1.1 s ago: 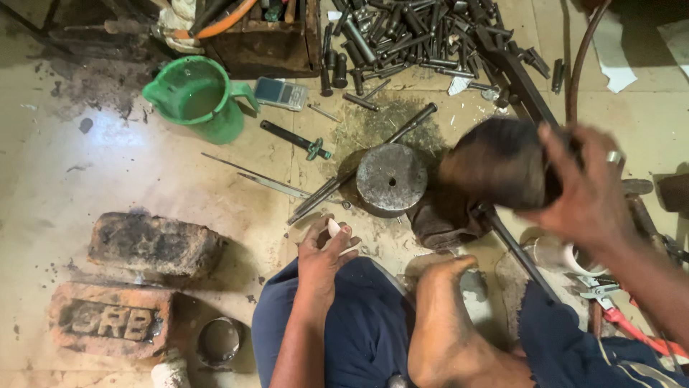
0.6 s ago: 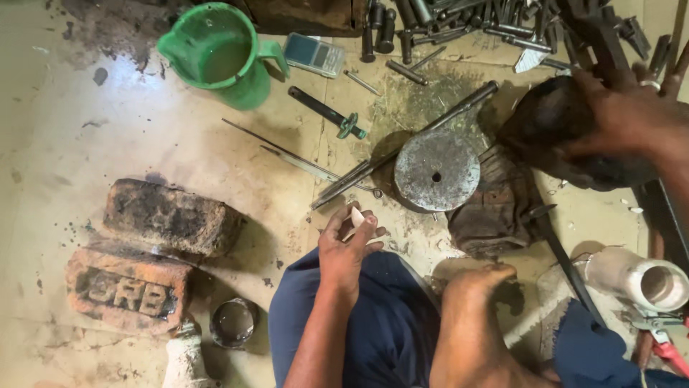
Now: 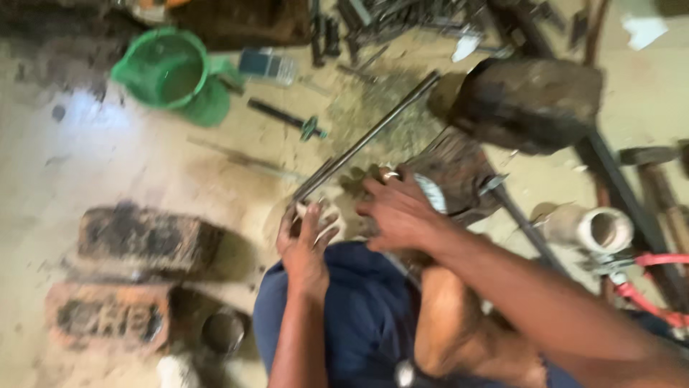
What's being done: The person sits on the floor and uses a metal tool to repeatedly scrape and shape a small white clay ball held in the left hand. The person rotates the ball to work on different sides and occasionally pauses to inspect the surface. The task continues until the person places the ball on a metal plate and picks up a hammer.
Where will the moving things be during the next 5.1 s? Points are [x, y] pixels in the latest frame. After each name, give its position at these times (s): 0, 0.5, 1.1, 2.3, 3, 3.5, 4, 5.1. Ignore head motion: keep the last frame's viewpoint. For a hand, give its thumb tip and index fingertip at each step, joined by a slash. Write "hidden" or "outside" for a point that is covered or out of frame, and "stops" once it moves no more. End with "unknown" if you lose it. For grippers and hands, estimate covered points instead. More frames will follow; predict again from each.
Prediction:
round metal anvil block with hole: [415, 205] [415, 241] stops
long metal stake rod: [368, 136] [368, 136] [356, 131] [382, 138] [473, 154] [510, 157] [522, 179] [526, 156]
small white bowl-shaped piece: [305, 213] [282, 198] hidden hidden hidden hidden hidden hidden
thin metal pin: [315, 176] hidden hidden [478, 263] [458, 236] hidden hidden hidden
left hand: [313, 207]/[297, 199] [289, 190]/[283, 181] [356, 142]/[358, 140] [397, 198]/[398, 184] [439, 219]/[434, 201] [427, 230]/[446, 208] [427, 239]/[443, 220] [423, 240]/[410, 191]
right hand: [374, 245]/[362, 208] [456, 301]/[463, 271] [457, 263]/[456, 251] [503, 260]/[499, 245] [489, 234]/[475, 216] [473, 220]/[455, 208] [470, 220]/[448, 211] [445, 223]/[441, 219]

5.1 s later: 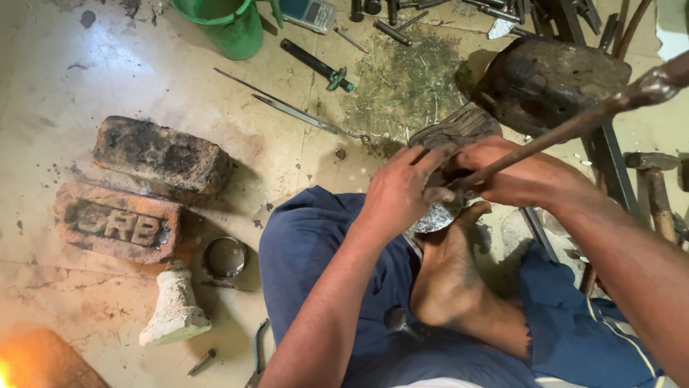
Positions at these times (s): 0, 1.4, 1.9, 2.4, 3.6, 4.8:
long metal stake rod: [576, 124] [626, 182] [633, 155] [637, 176] stops
slim dark-handled hammer: [536, 228] [536, 228] [529, 203] [526, 192] [529, 249] [640, 384]
left hand: [448, 199]/[446, 149] [436, 192]/[429, 180] [445, 204]/[450, 185] [439, 198]/[442, 190] [436, 202]/[439, 193] [399, 169]/[396, 156]
right hand: [468, 190]/[464, 186] [535, 194]/[552, 169] [523, 178]/[537, 161] [514, 220]/[524, 193] [488, 339]/[550, 280] outside/[652, 383]

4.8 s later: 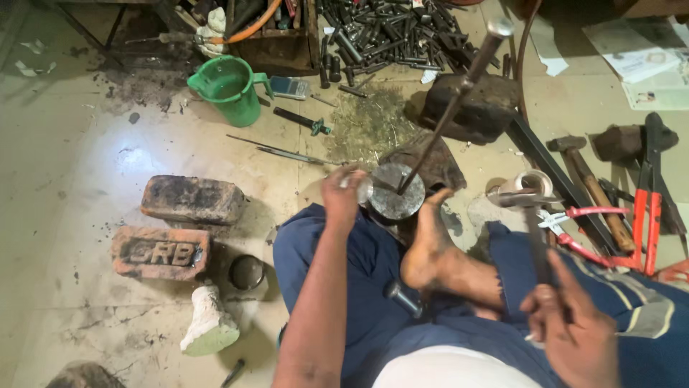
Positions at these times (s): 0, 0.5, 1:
small white bowl-shaped piece: [361, 188] [350, 222] [465, 231]
slim dark-handled hammer: [537, 248] [519, 229] [518, 188]
left hand: [362, 173]/[358, 166] [356, 211]/[351, 199] [473, 251]/[471, 186]
right hand: [539, 291]/[551, 250] [525, 274]/[533, 239] [490, 237]/[499, 231]

